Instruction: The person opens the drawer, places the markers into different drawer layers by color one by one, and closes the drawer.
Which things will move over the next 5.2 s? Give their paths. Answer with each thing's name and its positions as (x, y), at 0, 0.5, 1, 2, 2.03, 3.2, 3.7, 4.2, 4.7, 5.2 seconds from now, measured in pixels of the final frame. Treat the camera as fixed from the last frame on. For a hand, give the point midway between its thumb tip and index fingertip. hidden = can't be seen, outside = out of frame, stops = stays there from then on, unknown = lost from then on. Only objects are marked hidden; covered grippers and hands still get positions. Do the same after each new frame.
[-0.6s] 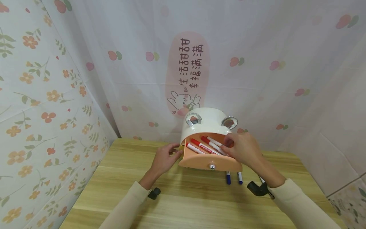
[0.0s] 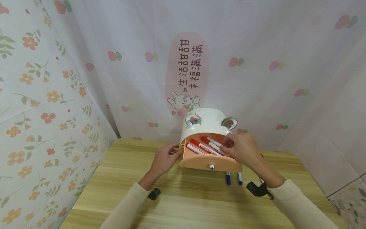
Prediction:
peach drawer with silver knob: (210, 158) (210, 158) (210, 158) (210, 158) (210, 158) (210, 158) (210, 158) (210, 157) (210, 152) (209, 146)
right hand: (225, 148) (225, 148) (226, 147) (237, 149) (237, 150) (220, 174) (215, 175) (215, 171) (215, 164) (214, 157)

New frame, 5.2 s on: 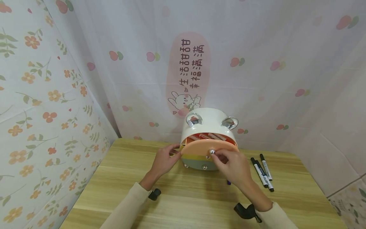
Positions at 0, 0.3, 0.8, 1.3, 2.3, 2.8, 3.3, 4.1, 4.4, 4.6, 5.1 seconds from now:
yellow drawer with silver knob: (201, 158) (201, 158) (201, 158) (201, 158) (201, 158) (207, 154) (207, 154) (208, 156) (208, 158) stops
right hand: (215, 157) (214, 153) (213, 149) (213, 149) (210, 159) (209, 160) (209, 161) (210, 164) (211, 168) (211, 171) (211, 172)

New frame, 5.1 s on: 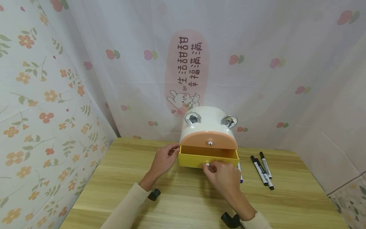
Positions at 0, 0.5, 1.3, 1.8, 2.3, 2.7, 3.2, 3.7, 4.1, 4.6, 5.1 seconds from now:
yellow drawer with silver knob: (208, 158) (208, 159) (209, 163) (209, 167) stops
right hand: (210, 171) (211, 172) (211, 174) (213, 183) (212, 183) (227, 169) (244, 155) (247, 163) (246, 170) stops

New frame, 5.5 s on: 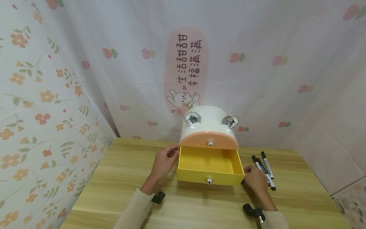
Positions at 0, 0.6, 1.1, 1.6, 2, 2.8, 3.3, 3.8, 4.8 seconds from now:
blue-capped white marker: hidden hidden (243, 168) (243, 167) (244, 166) (252, 160) (258, 156) (267, 154) (254, 157)
right hand: (247, 174) (247, 172) (247, 172) (247, 171) (248, 171) (256, 165) (264, 160) (273, 157) (260, 162)

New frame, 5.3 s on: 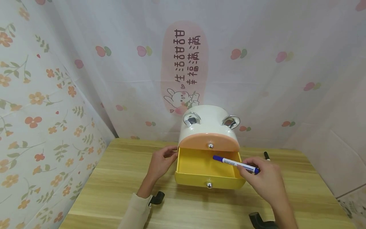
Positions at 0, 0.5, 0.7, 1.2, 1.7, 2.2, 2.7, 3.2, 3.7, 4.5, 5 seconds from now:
blue-capped white marker: (236, 164) (229, 165) (228, 164) (225, 165) (225, 164) (224, 165) (224, 165) (223, 165) (223, 165) (215, 168) (215, 168)
right hand: (243, 167) (234, 166) (233, 166) (230, 167) (230, 167) (231, 167) (230, 167) (230, 167) (231, 167) (235, 164) (247, 160)

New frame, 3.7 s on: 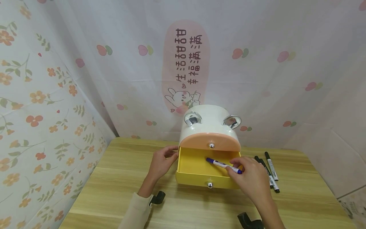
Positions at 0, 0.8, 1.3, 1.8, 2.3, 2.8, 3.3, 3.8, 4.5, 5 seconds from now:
blue-capped white marker: (224, 165) (216, 168) stops
right hand: (231, 167) (236, 164) (248, 160) (249, 159) (247, 161) (245, 164) (244, 166) (240, 167) (239, 172) (241, 176)

